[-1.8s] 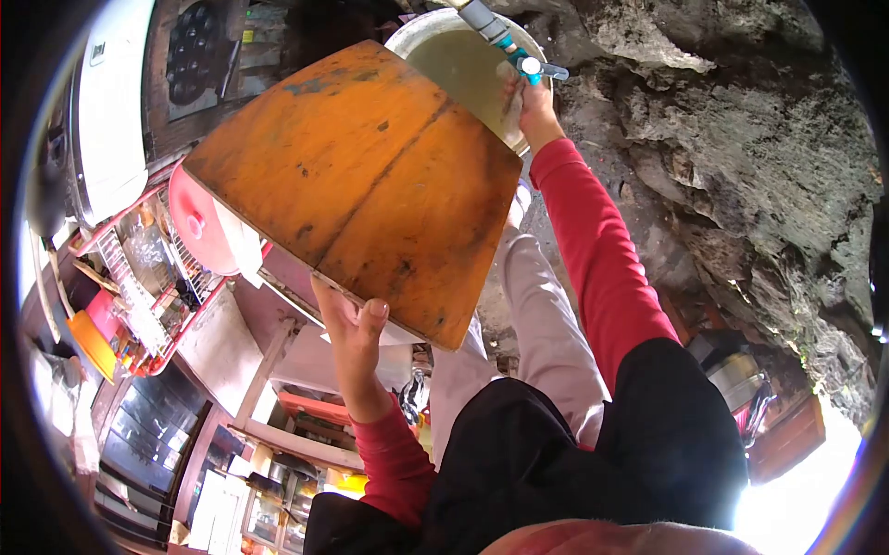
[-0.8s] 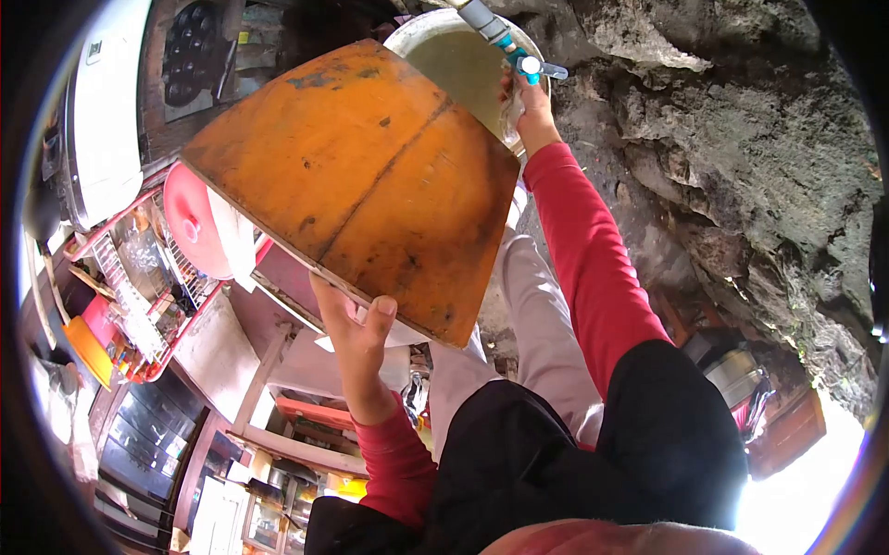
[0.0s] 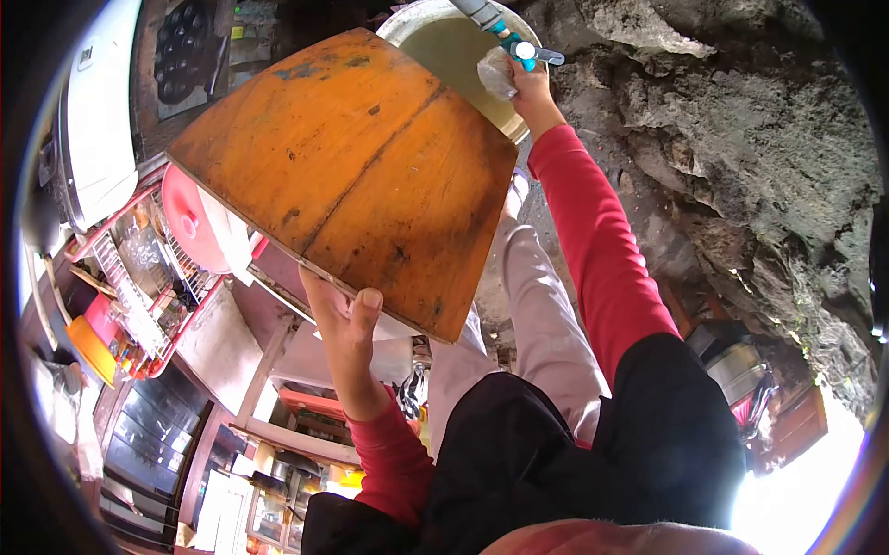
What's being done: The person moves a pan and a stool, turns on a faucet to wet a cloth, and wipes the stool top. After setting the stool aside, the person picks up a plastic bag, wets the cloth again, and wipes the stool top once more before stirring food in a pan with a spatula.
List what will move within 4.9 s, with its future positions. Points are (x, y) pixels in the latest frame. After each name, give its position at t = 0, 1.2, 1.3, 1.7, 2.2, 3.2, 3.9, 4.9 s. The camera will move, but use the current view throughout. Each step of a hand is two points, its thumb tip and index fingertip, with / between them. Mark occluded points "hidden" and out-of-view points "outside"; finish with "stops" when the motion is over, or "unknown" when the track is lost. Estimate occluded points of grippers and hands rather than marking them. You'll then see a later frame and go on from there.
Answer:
crumpled whitish plastic bag: (496, 72) (501, 78) (462, 95) (182, 98) (499, 70) (347, 169) (483, 80) (496, 89)
right hand: (506, 49)/(508, 47) (504, 45)/(492, 46) (471, 57)/(457, 64) (186, 141)/(175, 115) (510, 44)/(500, 45) (335, 215)/(317, 164) (502, 41)/(480, 45) (501, 49)/(493, 62)

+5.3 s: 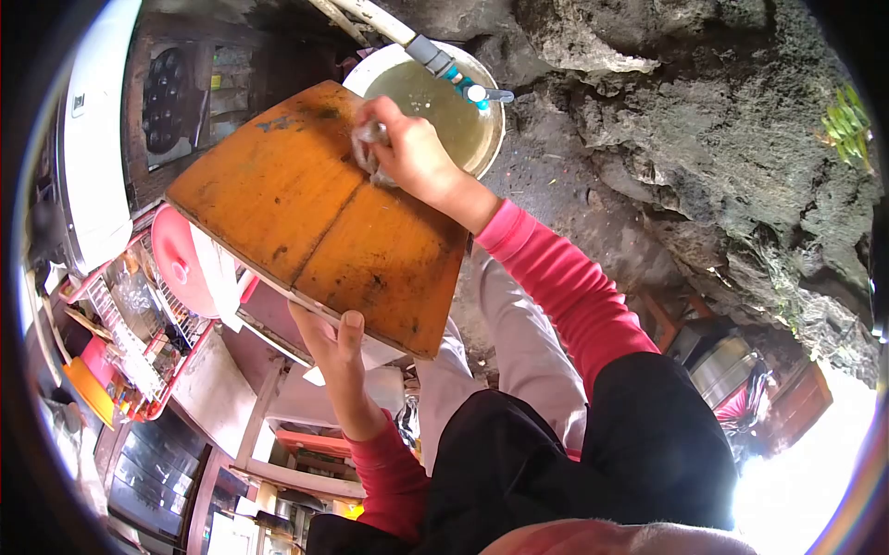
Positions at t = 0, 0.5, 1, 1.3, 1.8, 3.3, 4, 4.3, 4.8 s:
wooden stool with orange top: (328, 215) (337, 210) (338, 212) (338, 216) (330, 199) (326, 211) (314, 247) (322, 271) (381, 362)
crumpled whitish plastic bag: (371, 150) (497, 60) (610, 9) stops
blue faucet with grey lever: (476, 94) (476, 94) (476, 94) (476, 94) (476, 94) (476, 94) (472, 77) (469, 76) (474, 93)
left hand: (354, 309)/(298, 260) (354, 305)/(301, 260) (361, 300)/(301, 257) (361, 300)/(300, 253) (357, 291)/(309, 251) (333, 295)/(297, 250) (266, 367)/(275, 314) (273, 384)/(282, 334) (346, 466)/(326, 406)
right hand: (368, 138)/(369, 115) (437, 57)/(446, 42) (503, 105)/(491, 107) (481, 76)/(474, 76) (375, 323)/(350, 254) (389, 123)/(394, 115) (463, 67)/(505, 56) (458, 72)/(493, 44) (476, 292)/(468, 295)

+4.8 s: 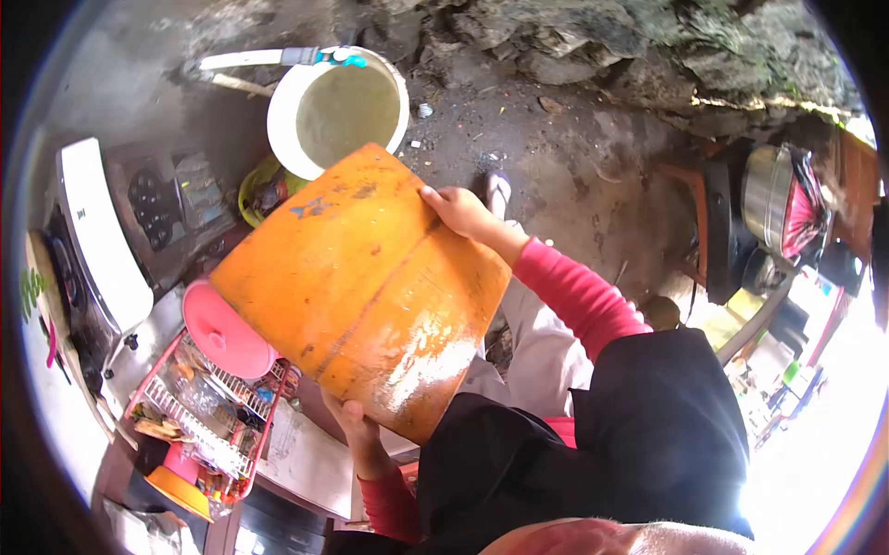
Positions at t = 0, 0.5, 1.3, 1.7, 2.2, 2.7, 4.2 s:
wooden stool with orange top: (367, 289) (546, 186) (537, 123) stops
crumpled whitish plastic bag: outside outside outside outside (640, 326) hidden hidden
left hand: (353, 403)/(333, 356) (505, 218)/(491, 210) (483, 155)/(463, 142) (343, 154)/(349, 144) (440, 254)/(444, 240) (475, 329)/(480, 318) (355, 55)/(366, 57)
right hand: (423, 186)/(433, 203) (620, 157)/(609, 167) outside outside (625, 348)/(632, 334) (584, 389)/(582, 387) (375, 44)/(369, 43)

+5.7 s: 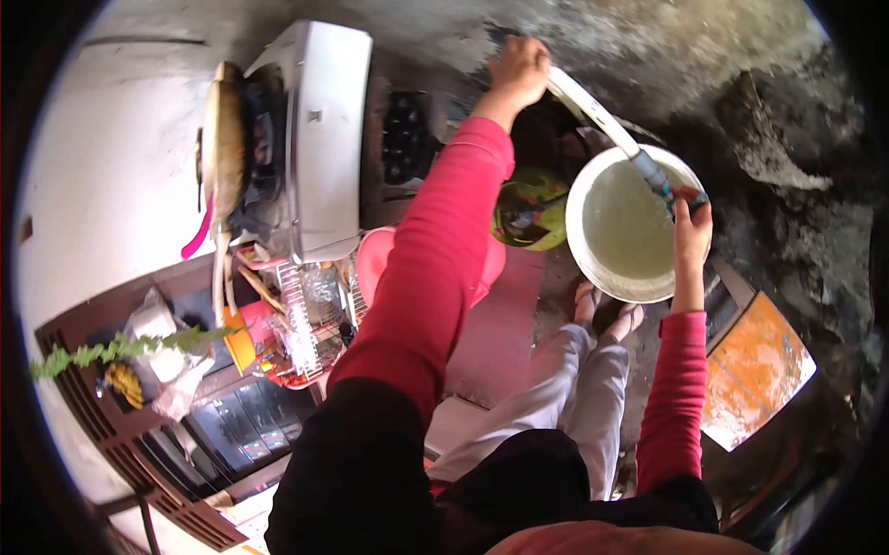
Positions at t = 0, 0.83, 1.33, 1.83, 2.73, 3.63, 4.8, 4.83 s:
blue faucet with grey lever: (678, 203) (673, 226) stops
pink plastic spatula: (199, 233) (199, 233) (193, 225) (169, 176) (205, 161) (198, 186) (212, 135) (212, 136)
left hand: (545, 50)/(542, 48) (424, 354)/(428, 331) (212, 311)/(224, 294) (202, 304)/(210, 296) stops
right hand: (678, 196)/(684, 185) (669, 284)/(695, 246) (175, 255)/(174, 243) (140, 196)/(144, 189) (177, 172)/(184, 164) (168, 187)/(174, 182) (175, 149)/(181, 139) (174, 150)/(180, 139)

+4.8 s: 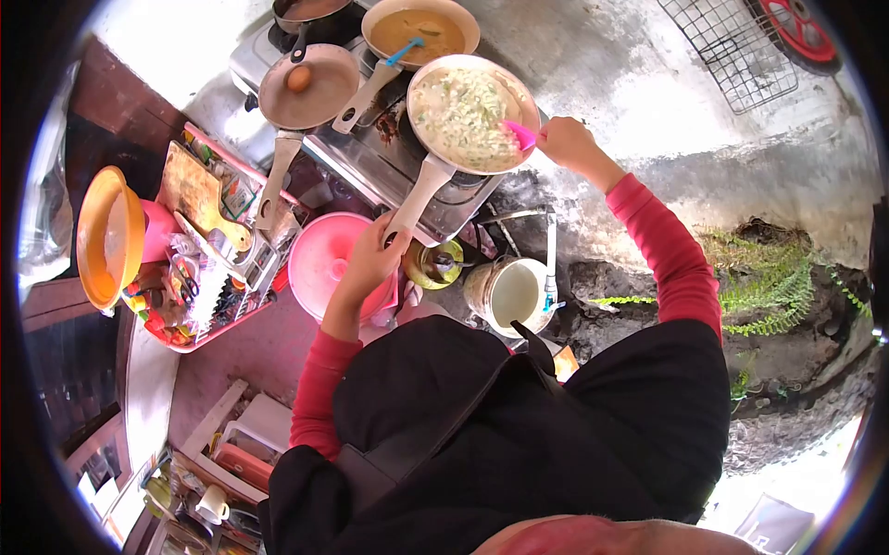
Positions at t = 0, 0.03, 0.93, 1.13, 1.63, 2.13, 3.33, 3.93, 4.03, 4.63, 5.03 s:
pink plastic spatula: (522, 135) (521, 135) (531, 126) (520, 145) (507, 94) (468, 97) (456, 117) (451, 81) (444, 91) (495, 138) (491, 151)
right hand: (540, 130)/(550, 139) (539, 129)/(550, 138) (553, 126)/(559, 133) (537, 134)/(550, 142) (531, 95)/(535, 99) (486, 101)/(489, 103) (483, 125)/(484, 123) (479, 79)/(478, 79) (470, 87)/(470, 85) (527, 133)/(523, 129) (521, 157)/(520, 155)

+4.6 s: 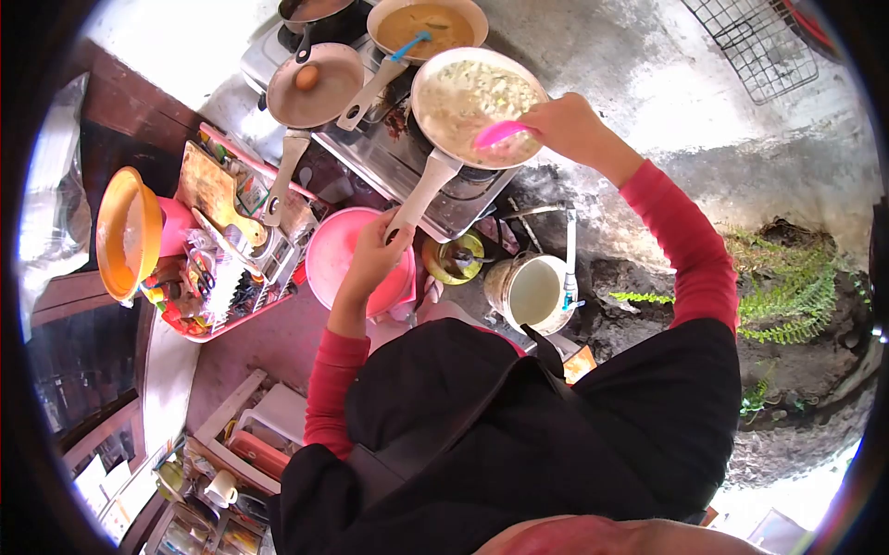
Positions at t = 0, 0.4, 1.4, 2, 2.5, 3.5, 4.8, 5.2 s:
pink plastic spatula: (501, 132) (498, 145) (529, 127) (493, 129) (497, 158) (497, 158) (485, 134) (524, 74)
left hand: (411, 224)/(416, 215) (411, 224)/(417, 214) (413, 223)/(415, 208) (414, 224)/(418, 213) (415, 224)/(417, 210) (413, 223)/(398, 210) (414, 226)/(414, 207) (413, 226)/(410, 209)
right hand: (531, 125)/(528, 122) (527, 151)/(527, 148) (549, 129)/(556, 129) (506, 120)/(510, 129) (541, 151)/(538, 148) (570, 210)/(575, 201) (515, 147)/(510, 132) (536, 83)/(538, 83)

